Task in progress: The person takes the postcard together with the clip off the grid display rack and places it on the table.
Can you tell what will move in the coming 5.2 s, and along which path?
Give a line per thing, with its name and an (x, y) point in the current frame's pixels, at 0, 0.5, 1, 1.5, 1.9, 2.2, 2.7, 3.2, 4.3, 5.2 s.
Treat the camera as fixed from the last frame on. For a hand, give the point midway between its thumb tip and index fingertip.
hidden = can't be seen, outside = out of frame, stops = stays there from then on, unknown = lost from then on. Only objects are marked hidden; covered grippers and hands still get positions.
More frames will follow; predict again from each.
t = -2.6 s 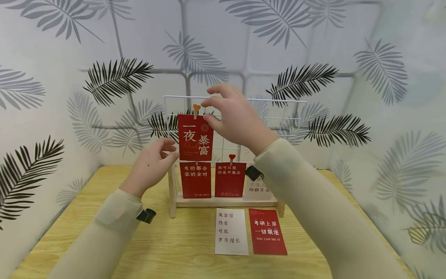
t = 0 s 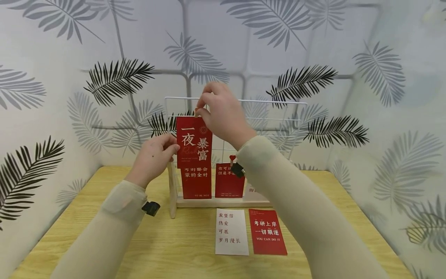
red postcard with four large characters 一夜暴富: (194, 143) (194, 145) (196, 151) (197, 160) (197, 170) (195, 176) (198, 188) (197, 200) (197, 215) (195, 222)
orange heart wooden clip: (197, 112) (206, 111) (219, 117) (233, 126) (246, 135) (255, 140) (274, 151) (288, 166) (311, 190) (311, 202)
left hand: (184, 146) (184, 149) (184, 156) (185, 165) (184, 174) (183, 179) (186, 190) (186, 199) (187, 211) (187, 216)
right hand: (202, 112) (211, 112) (222, 116) (234, 125) (246, 134) (255, 138) (273, 149) (285, 164) (306, 185) (306, 195)

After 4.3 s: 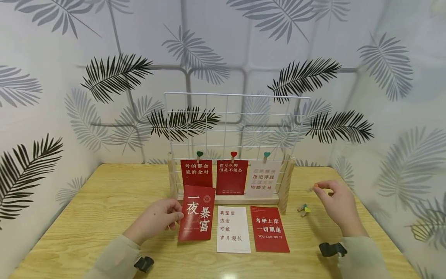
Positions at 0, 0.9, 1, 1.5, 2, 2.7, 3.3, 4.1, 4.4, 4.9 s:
red postcard with four large characters 一夜暴富: (197, 213) (199, 219) (198, 219) (197, 221) (197, 222) (207, 231) stops
orange heart wooden clip: (314, 188) (313, 199) (313, 200) (313, 207) (313, 210) (313, 213) stops
left hand: (187, 209) (187, 214) (187, 215) (186, 215) (186, 216) (187, 218) (187, 213) (193, 203) (195, 200) (198, 194)
right hand: (309, 182) (308, 192) (307, 192) (307, 198) (308, 201) (307, 204) (307, 199) (299, 188) (297, 184) (294, 174)

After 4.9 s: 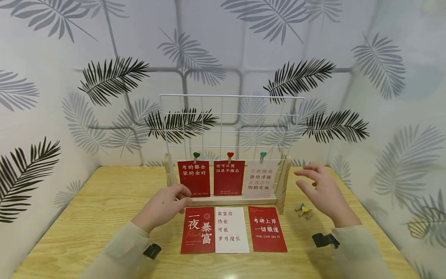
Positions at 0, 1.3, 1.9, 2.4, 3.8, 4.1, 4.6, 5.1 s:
left hand: (196, 194) (213, 190) (225, 185) (236, 181) (249, 179) stops
right hand: (291, 174) (270, 157) (266, 155) (263, 154) stops

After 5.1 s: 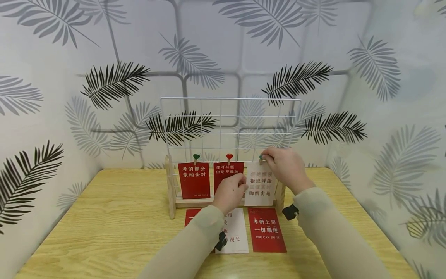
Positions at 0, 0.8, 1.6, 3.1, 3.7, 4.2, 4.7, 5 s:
white postcard with text 拒绝浮躁 脚踏实地: (259, 184) (258, 185) (253, 191) (216, 208) (189, 209) (162, 212) (150, 219) (148, 221)
teal heart wooden clip: (261, 159) (262, 158) (264, 159) (285, 177) (296, 186) (302, 189) (305, 194) (308, 196)
left hand: (247, 181) (246, 182) (240, 188) (204, 203) (178, 204) (154, 208) (145, 213) (144, 215)
right hand: (260, 155) (261, 154) (264, 156) (283, 173) (293, 180) (298, 183) (301, 187) (302, 190)

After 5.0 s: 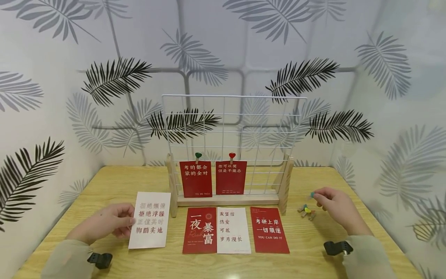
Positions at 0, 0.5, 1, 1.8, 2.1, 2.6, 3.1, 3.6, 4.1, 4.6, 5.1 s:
teal heart wooden clip: (311, 196) (314, 202) (319, 210) (320, 215) stops
left hand: (145, 214) (144, 217) (145, 219) (146, 220) (146, 218) (147, 214) (147, 211) (156, 199) (169, 194) (191, 187) (203, 183)
right hand: (306, 190) (308, 195) (315, 205) (315, 207) (314, 207) (313, 205) (314, 200) (302, 190) (288, 181) (263, 174) (251, 169)

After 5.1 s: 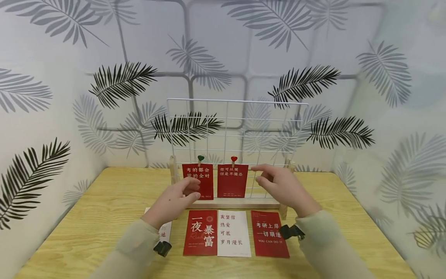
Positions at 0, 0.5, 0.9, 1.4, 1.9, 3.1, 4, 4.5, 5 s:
red postcard with text 你可以哭 但是不能怂: (232, 181) (232, 181) (232, 181) (232, 181) (232, 181) (233, 187) (227, 188) (218, 194) (207, 197)
red heart wooden clip: (233, 160) (233, 160) (233, 160) (233, 160) (234, 160) (235, 162) (238, 159) (247, 163) (252, 169)
left hand: (204, 185) (213, 182) (219, 181) (220, 183) (221, 183) (221, 182) (215, 183) (206, 189) (196, 191)
right hand: (252, 172) (244, 166) (239, 161) (235, 157) (233, 156) (234, 158) (239, 155) (246, 160) (251, 165)

